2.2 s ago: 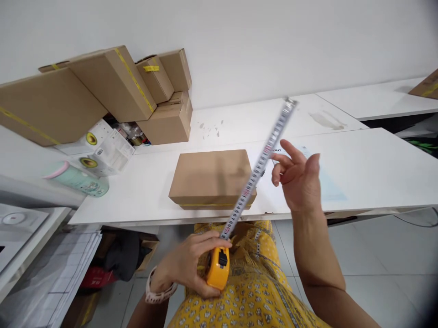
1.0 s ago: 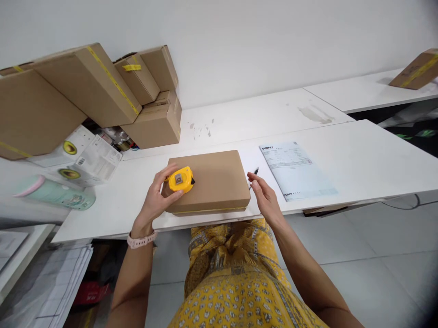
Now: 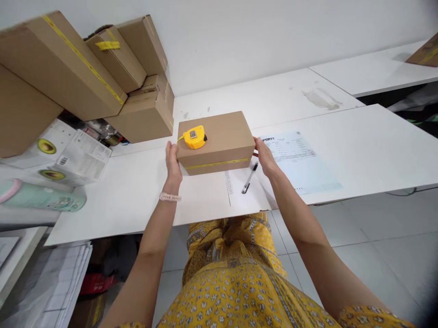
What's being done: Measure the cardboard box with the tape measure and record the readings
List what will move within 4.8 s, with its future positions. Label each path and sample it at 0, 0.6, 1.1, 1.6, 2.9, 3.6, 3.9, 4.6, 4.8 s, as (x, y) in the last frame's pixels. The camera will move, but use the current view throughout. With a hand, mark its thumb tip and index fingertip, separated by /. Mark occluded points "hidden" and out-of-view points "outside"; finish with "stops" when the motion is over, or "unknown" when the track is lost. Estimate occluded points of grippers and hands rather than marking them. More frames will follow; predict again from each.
black and clear pen: (250, 178) (256, 187) (266, 190) (246, 193) stops
left hand: (175, 147)/(174, 141) (233, 218)/(238, 200) (233, 216)/(237, 203) stops
right hand: (258, 138)/(249, 140) (264, 178)/(258, 175) (258, 185)/(260, 188) (232, 190)/(237, 193) (232, 193)/(238, 198) stops

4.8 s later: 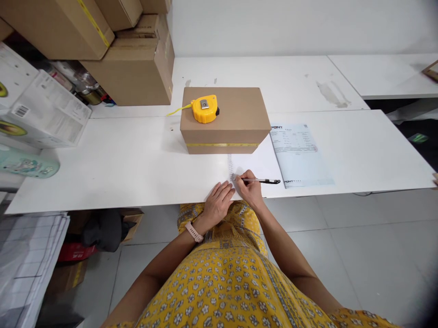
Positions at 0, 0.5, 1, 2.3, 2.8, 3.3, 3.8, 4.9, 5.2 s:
yellow tape measure: (205, 108) (205, 108) (205, 108) (205, 108) (205, 108) (205, 108) (205, 108) (214, 135) (229, 213)
black and clear pen: (260, 180) (260, 180) (261, 180) (261, 179) (261, 179) (261, 179) (264, 180) (255, 169) (255, 169)
left hand: (233, 200)/(236, 191) (232, 199)/(236, 191) (232, 199)/(236, 191) (233, 200)/(236, 191) (232, 199)/(236, 190) (232, 199)/(236, 191) (233, 200)/(237, 193) (220, 149)/(209, 127) (233, 227)/(227, 203)
right hand: (236, 177)/(241, 182) (236, 177)/(241, 183) (237, 177)/(242, 182) (238, 177)/(243, 182) (238, 176)/(243, 182) (238, 177)/(243, 182) (256, 165)/(253, 164) (275, 166)/(271, 161) (247, 196)/(226, 197)

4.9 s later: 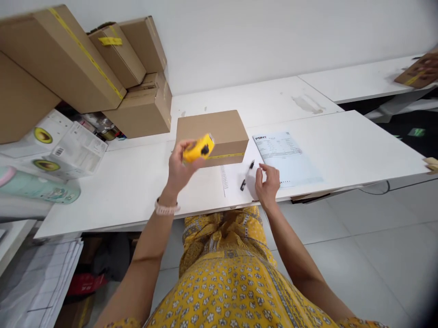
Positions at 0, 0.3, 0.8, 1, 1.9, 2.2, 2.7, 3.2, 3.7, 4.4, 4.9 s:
yellow tape measure: (199, 149) (221, 213) (207, 198) (180, 165) (165, 129) (165, 129) (163, 130) (163, 129) (163, 130) (163, 130) (198, 184)
left hand: (204, 158)/(195, 143) (225, 225)/(220, 205) (208, 202)/(206, 191) (180, 167)/(176, 160) (163, 119)/(159, 125) stops
right hand: (259, 169)/(257, 165) (235, 196)/(220, 200) (237, 186)/(233, 195) (255, 149)/(253, 158) (239, 120)/(245, 125) (239, 120)/(246, 126) (239, 120)/(246, 126) (239, 120)/(247, 126) (239, 120)/(247, 126) (241, 119)/(246, 125) (228, 102)/(229, 111)

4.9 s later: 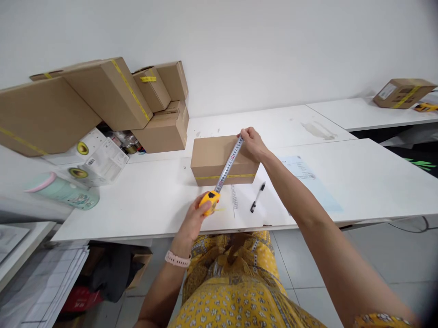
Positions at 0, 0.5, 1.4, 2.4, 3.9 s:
yellow tape measure: (209, 202) (233, 189) (236, 189) (183, 171) (227, 219)
left hand: (212, 200)/(211, 192) (236, 176)/(238, 181) (237, 174)/(241, 179) (185, 166)/(185, 162) (235, 218)/(232, 209)
right hand: (242, 128)/(242, 136) (227, 130)/(229, 136) (227, 133)/(228, 137) (252, 139)/(256, 137) (242, 141)/(228, 135)

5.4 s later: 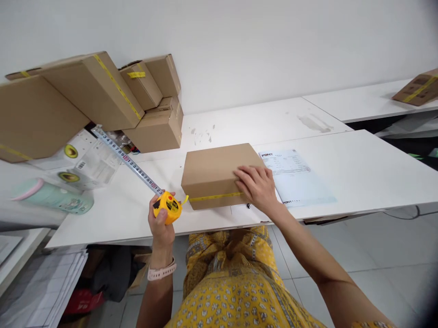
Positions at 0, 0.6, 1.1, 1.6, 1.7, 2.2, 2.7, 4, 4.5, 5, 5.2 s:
yellow tape measure: (168, 208) (212, 243) (219, 236) (195, 171) (196, 170) (201, 147) stops
cardboard box with yellow tape: (222, 175) (227, 176) (227, 176) (227, 176) (227, 176) (223, 170) (221, 154) stops
black and clear pen: (248, 205) (248, 205) (248, 205) (248, 205) (248, 205) (248, 205) (248, 205) (245, 200) (240, 198) stops
left hand: (166, 206)/(161, 195) (219, 264)/(223, 228) (224, 254)/(217, 205) (205, 183)/(197, 157) (205, 179)/(201, 158) (185, 168)/(183, 161) (189, 147)/(185, 143) (238, 227)/(241, 215) stops
right hand: (238, 180)/(232, 171) (289, 167)/(279, 160) (276, 196)/(268, 187) (278, 179)/(273, 171) (273, 176)/(266, 170) (265, 163)/(251, 157) (256, 154)/(252, 154) (235, 197)/(238, 203) (236, 199)/(243, 207) stops

